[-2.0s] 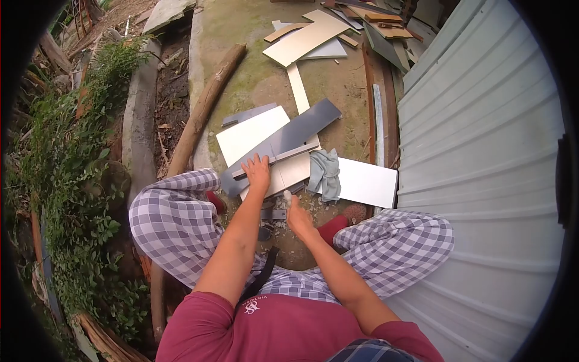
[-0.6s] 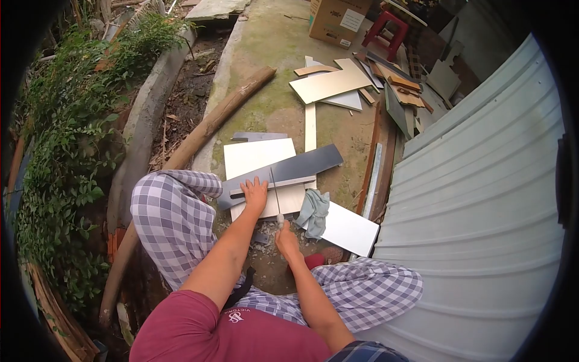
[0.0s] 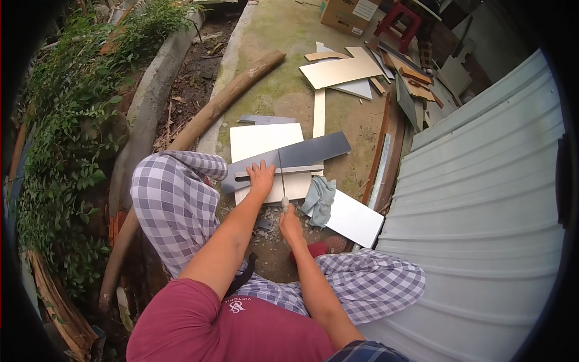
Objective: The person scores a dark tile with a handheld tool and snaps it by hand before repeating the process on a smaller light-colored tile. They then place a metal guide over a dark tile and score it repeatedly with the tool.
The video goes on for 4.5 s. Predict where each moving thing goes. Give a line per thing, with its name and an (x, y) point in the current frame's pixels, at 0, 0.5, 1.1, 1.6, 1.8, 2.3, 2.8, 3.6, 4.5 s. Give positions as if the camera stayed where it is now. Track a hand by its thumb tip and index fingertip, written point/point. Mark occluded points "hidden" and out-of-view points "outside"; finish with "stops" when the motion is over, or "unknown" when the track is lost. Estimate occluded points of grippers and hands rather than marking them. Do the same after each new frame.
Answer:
long narrow gray metal guide strip: (280, 171) (280, 172) (263, 175) (249, 177) (244, 177) (282, 175) stops

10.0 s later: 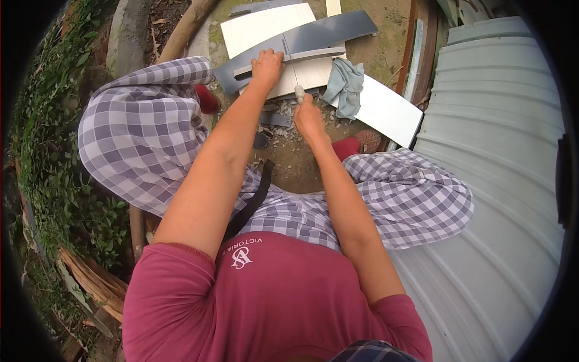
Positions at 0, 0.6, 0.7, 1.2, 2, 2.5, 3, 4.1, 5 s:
thin-bladed hand tool with pale wrapped handle: (298, 86) (300, 100) (305, 105) (318, 94) (297, 93) (293, 99) (290, 97) (288, 103) (293, 79)
long narrow gray metal guide strip: (289, 57) (288, 56) (289, 56) (287, 56) (295, 56) (301, 54) (302, 60) (303, 59) (305, 42)
left hand: (282, 65)/(279, 59) (281, 64)/(279, 57) (281, 64)/(278, 58) (282, 64)/(278, 59) (269, 67)/(265, 60) (275, 67)/(271, 61) (270, 67)/(271, 62) (269, 67)/(271, 65) (274, 58)/(274, 53)
right hand: (300, 107)/(306, 103) (300, 123)/(308, 118) (306, 128)/(314, 122) (315, 114)/(326, 103) (299, 113)/(304, 104) (294, 118)/(302, 107) (288, 122)/(298, 111) (287, 131)/(296, 125) (295, 108)/(303, 101)

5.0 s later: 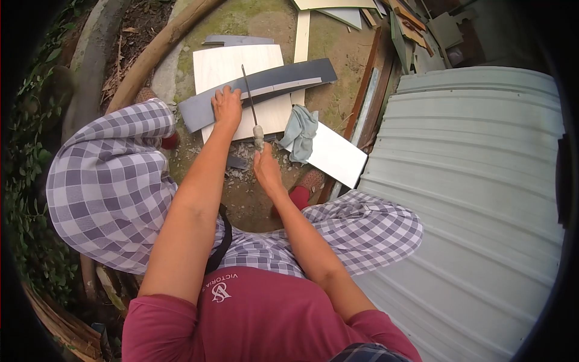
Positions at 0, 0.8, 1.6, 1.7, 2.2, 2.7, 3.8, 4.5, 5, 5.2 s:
thin-bladed hand tool with pale wrapped handle: (257, 125) (250, 112) (252, 119) (251, 123) (255, 129) (251, 124) (254, 127) (279, 65) outside outside
long narrow gray metal guide strip: (271, 89) (267, 88) (266, 90) (265, 89) (262, 86) (262, 92) (259, 88) stops
left hand: (240, 101)/(240, 96) (235, 99)/(235, 93) (235, 99)/(235, 93) (235, 99)/(235, 94) (232, 101)/(232, 95) (227, 101)/(228, 99) stops
right hand: (256, 153)/(263, 146) (251, 138)/(259, 135) (252, 147)/(260, 142) (251, 151)/(258, 148) (254, 153)/(262, 148) (250, 150)/(258, 146) (255, 152)/(263, 147) (276, 95)/(289, 78) outside outside

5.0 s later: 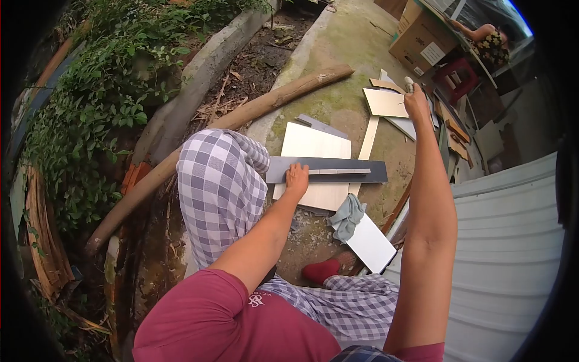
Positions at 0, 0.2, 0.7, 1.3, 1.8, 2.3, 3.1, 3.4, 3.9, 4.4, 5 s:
thin-bladed hand tool with pale wrapped handle: (408, 82) (408, 82) (412, 76) (417, 76) (415, 77) (416, 81) (415, 79) (408, 65) (357, 111) (396, 83) (416, 85)
right hand: (409, 94)/(412, 84) (410, 92)/(413, 84) (416, 88)/(417, 77) (424, 88)/(419, 74) (420, 86)/(417, 75) (421, 88)/(418, 81) (419, 89)/(417, 79) (413, 77)/(411, 64) (362, 137)/(368, 126) (401, 100)/(405, 89) (419, 101)/(419, 88)

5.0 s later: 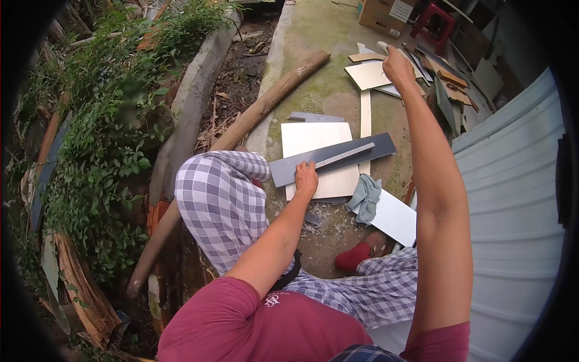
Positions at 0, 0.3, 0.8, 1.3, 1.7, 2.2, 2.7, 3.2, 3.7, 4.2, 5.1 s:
thin-bladed hand tool with pale wrapped handle: (381, 45) (388, 45) (375, 30) (366, 126) (353, 185) (328, 188) (326, 192) (326, 185) (327, 178) (327, 190) (327, 194)
right hand: (390, 60)/(387, 48) (398, 57)/(394, 44) (387, 43)/(384, 32) (353, 48)/(349, 41) (350, 204)/(358, 194) (329, 211)/(333, 205) (323, 214)/(329, 210) (323, 208)/(329, 206) (325, 202)/(331, 200) (324, 214)/(329, 212) (323, 216)/(329, 214)

